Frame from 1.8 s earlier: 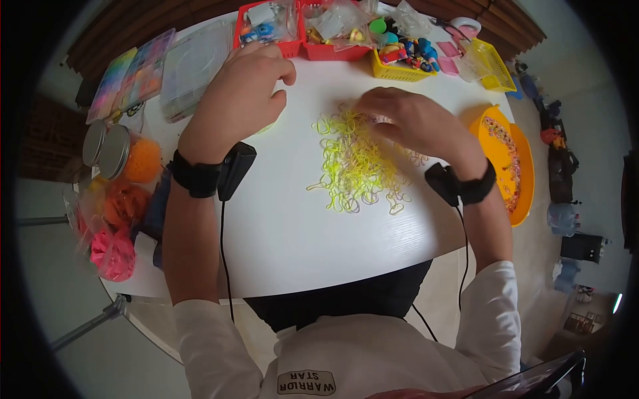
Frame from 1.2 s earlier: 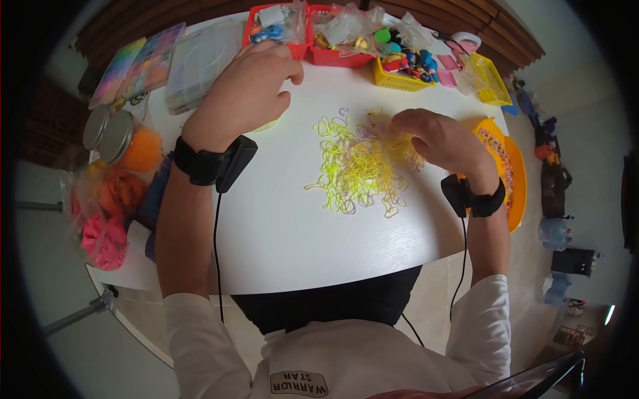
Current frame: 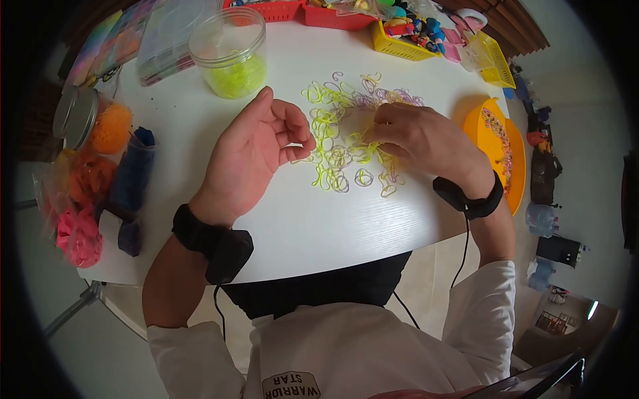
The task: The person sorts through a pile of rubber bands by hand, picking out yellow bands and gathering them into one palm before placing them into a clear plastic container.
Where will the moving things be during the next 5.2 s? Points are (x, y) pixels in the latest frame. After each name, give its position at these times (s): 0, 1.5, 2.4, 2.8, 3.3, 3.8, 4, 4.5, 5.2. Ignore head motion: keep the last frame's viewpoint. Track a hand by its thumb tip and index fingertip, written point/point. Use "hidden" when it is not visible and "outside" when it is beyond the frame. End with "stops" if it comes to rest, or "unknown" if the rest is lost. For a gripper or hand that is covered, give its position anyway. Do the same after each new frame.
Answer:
small bunch of yellow rubber bands: hidden (312, 141) (252, 148) (267, 159) (284, 171) (286, 175) (281, 166) hidden hidden
pile of yellow, green and purple rubber bands: (357, 138) (329, 158) stops
left hand: (259, 90)/(297, 122) (262, 94)/(314, 117) (237, 88)/(269, 116) (251, 96)/(290, 131) (277, 108)/(317, 139) (288, 117)/(314, 146) (287, 116)/(297, 155) (284, 109)/(274, 155) (253, 95)/(255, 152)
right hand: (385, 148)/(371, 135) (322, 141)/(312, 128) (342, 119)/(333, 113) (354, 110)/(340, 105) (323, 139)/(293, 130) (310, 160)/(300, 148) (310, 170)/(296, 163) (326, 371)/(304, 364) (325, 181)/(326, 174)

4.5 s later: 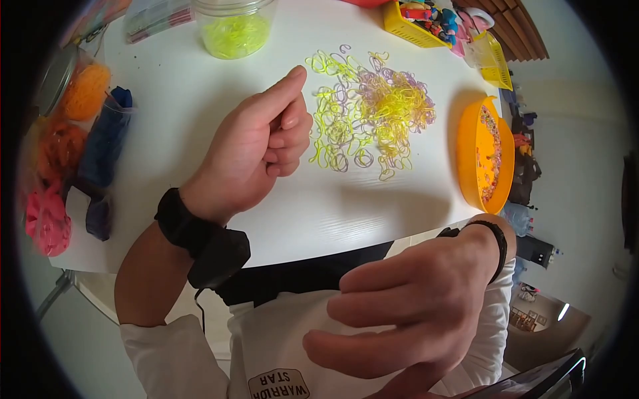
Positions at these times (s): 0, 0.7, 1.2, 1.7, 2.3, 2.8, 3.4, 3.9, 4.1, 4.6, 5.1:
small bunch of yellow rubber bands: hidden hidden (259, 125) (289, 149) (279, 144) (269, 139) (286, 153) (283, 152) (281, 151) (278, 150) (291, 157)
left hand: (294, 70)/(277, 122) (259, 51)/(255, 117) (266, 54)/(277, 113) (298, 79)/(319, 126) (274, 58)/(270, 131) (276, 59)/(289, 124) (294, 73)/(309, 136) (290, 66)/(269, 143) (290, 66)/(272, 142) (291, 68)/(297, 139) (302, 81)/(315, 139)
right hand: (339, 376)/(320, 373) (328, 158)/(330, 150) (333, 154)/(337, 146) (323, 135)/(311, 126) (337, 160)/(332, 150) (350, 140)/(348, 130) (337, 125)/(322, 116) (357, 161)/(350, 151) (359, 163)/(352, 153) (370, 136)/(370, 124) (332, 142)/(313, 127)

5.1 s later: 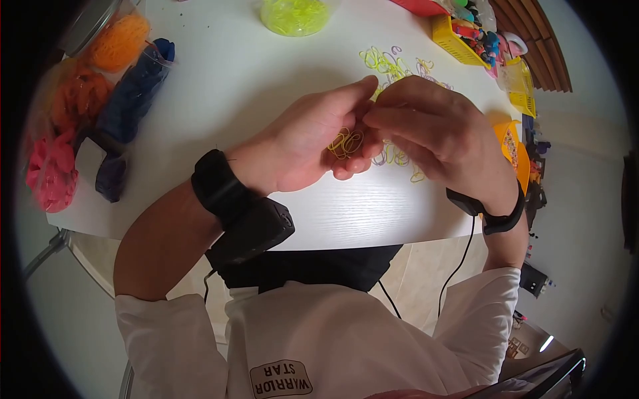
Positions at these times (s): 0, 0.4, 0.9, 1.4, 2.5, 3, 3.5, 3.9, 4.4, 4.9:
small bunch of yellow rubber bands: (345, 143) (345, 141) (345, 139) (344, 137) hidden (340, 128) (345, 139) hidden hidden hidden
left hand: (368, 72)/(374, 130) (362, 51)/(339, 122) (360, 52)/(344, 122) (366, 63)/(381, 129) (345, 40)/(319, 105) (362, 57)/(354, 120) (370, 74)/(378, 131) (363, 63)/(354, 124) (321, 24)/(304, 94) (322, 24)/(310, 92)
right hand: (390, 136)/(377, 118) (403, 143)/(401, 129) (412, 135)/(413, 126) (404, 141)/(390, 126) (385, 134)/(382, 122) (412, 119)/(407, 111) (404, 128)/(392, 117) (399, 112)/(386, 98) (384, 113)/(379, 103) (371, 123)/(375, 115)

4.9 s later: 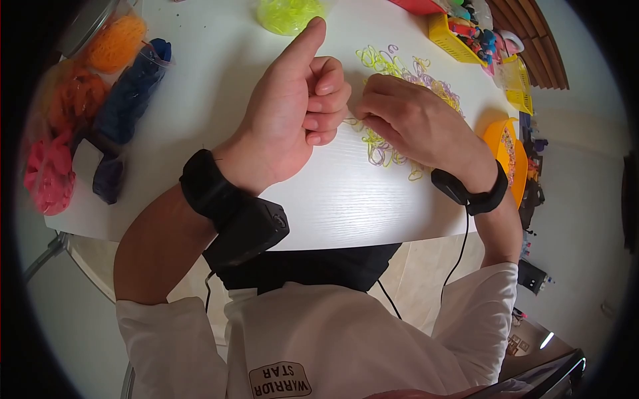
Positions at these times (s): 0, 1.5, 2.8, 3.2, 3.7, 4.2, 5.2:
left hand: (320, 23)/(308, 91) (341, 40)/(330, 105) (346, 42)/(318, 110) (348, 47)/(343, 110) (360, 66)/(367, 114) (330, 32)/(309, 97) (333, 32)/(314, 99)
right hand: (368, 121)/(372, 114) (402, 110)/(400, 102) (384, 122)/(383, 112) (410, 105)/(404, 96) (385, 109)/(372, 98) (385, 86)/(380, 77) (415, 114)/(406, 107)

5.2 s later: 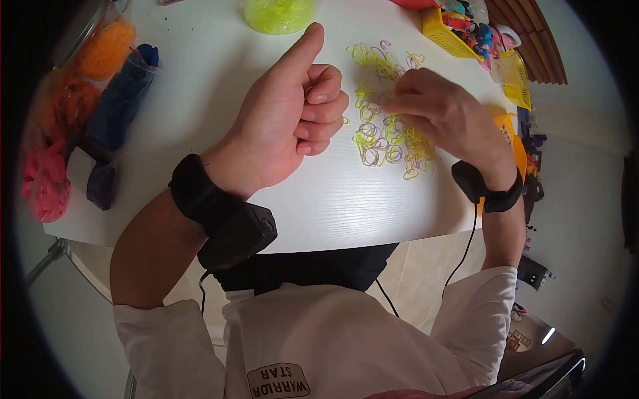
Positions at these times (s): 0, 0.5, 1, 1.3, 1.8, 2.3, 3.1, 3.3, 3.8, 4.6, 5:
small bunch of yellow rubber bands: hidden hidden (328, 125) (332, 135) hidden hidden (322, 114) (323, 114) (330, 137) hidden hidden
left hand: (317, 29)/(298, 99) (318, 29)/(303, 100) (341, 46)/(360, 116) (349, 60)/(365, 124) (347, 47)/(314, 118) (345, 45)/(316, 118) (343, 45)/(318, 118) (343, 47)/(320, 118) (361, 68)/(367, 129) (346, 48)/(311, 115) (347, 49)/(314, 116)
right hand: (408, 111)/(398, 104) (412, 121)/(412, 115) (399, 126)/(390, 117) (381, 118)/(357, 108) (427, 120)/(423, 110) (432, 117)/(433, 110) (435, 108)/(427, 96) (437, 109)/(428, 92) (377, 118)/(364, 101) (414, 112)/(409, 103) (420, 112)/(416, 101)

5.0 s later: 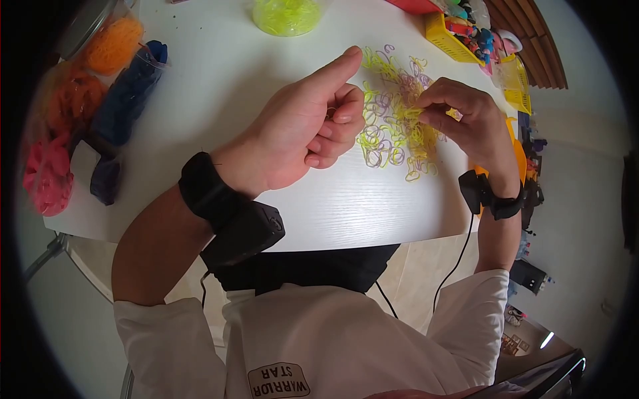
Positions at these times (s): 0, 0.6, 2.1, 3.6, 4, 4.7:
left hand: (355, 52)/(323, 115) (356, 55)/(330, 117) (352, 47)/(315, 115) (363, 65)/(337, 123) (357, 52)/(312, 114) (366, 79)/(348, 121)
right hand: (423, 115)/(420, 104) (429, 114)/(420, 99) (403, 133)/(399, 124) (411, 109)/(404, 98) (407, 132)/(407, 124) (416, 129)/(412, 116)

